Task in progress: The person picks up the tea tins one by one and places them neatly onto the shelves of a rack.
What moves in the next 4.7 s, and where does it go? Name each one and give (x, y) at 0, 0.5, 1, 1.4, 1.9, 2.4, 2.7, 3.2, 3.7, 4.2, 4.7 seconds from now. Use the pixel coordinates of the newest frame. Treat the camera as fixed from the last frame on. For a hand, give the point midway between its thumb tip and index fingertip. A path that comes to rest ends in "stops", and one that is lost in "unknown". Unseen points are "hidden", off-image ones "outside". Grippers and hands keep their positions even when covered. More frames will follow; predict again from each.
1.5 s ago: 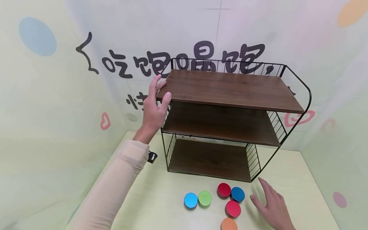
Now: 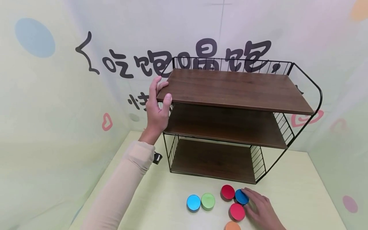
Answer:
dark blue round tea tin: (241, 197) (241, 197) (241, 197) (243, 196) (247, 193) (249, 190) (251, 190) (253, 188) (260, 180) (265, 166) (277, 146)
right hand: (237, 197) (235, 198) (235, 197) (237, 196) (241, 193) (244, 191) (246, 191) (248, 190) (255, 182) (261, 168) (274, 150)

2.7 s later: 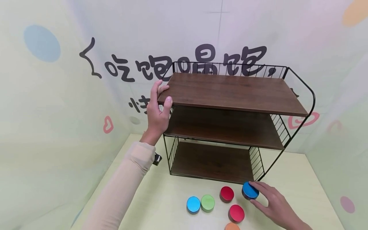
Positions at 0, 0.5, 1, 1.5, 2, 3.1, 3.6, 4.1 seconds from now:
dark blue round tea tin: (250, 190) (251, 188) (258, 180) (262, 166) (273, 145) (301, 99) stops
right hand: (245, 192) (247, 191) (253, 181) (259, 168) (270, 149) (297, 102) (296, 101) (294, 99)

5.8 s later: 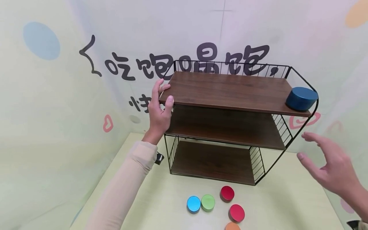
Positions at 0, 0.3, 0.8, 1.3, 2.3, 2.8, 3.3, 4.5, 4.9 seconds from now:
red round tea tin: (237, 213) (237, 213) (237, 213) (237, 213) (237, 213) (237, 211) (238, 210) (242, 199) (241, 193)
right hand: (297, 145) (282, 158) (259, 177) (246, 193) (234, 208) (229, 212) (230, 213) (236, 201) (235, 196)

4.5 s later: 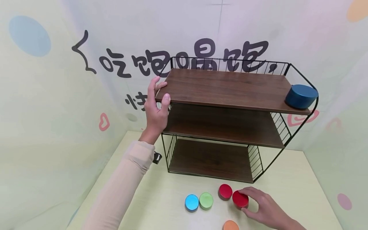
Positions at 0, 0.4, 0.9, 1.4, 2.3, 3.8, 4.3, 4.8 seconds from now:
red round tea tin: (240, 199) (240, 194) (239, 175) (240, 165) (252, 139) (274, 95) stops
right hand: (234, 200) (234, 195) (233, 177) (235, 168) (246, 142) (270, 94) stops

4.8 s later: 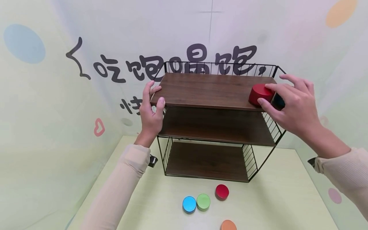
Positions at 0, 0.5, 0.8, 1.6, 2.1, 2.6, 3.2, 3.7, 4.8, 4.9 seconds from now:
right hand: (258, 93) (265, 91) (274, 99) (259, 149) (246, 169) (234, 185) (223, 203) (219, 215) (217, 229) (216, 229)

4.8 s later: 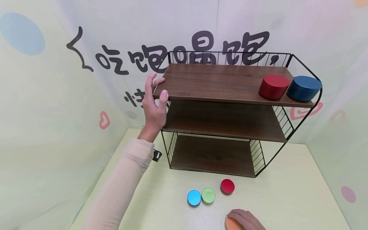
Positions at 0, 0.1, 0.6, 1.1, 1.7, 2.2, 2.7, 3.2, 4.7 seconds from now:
orange round tea tin: (233, 224) (233, 224) (232, 223) (234, 216) (237, 206) (238, 195) (240, 183) (241, 166) (241, 112)
right hand: (222, 226) (221, 226) (221, 225) (223, 216) (226, 207) (227, 196) (230, 183) (229, 167) (230, 112)

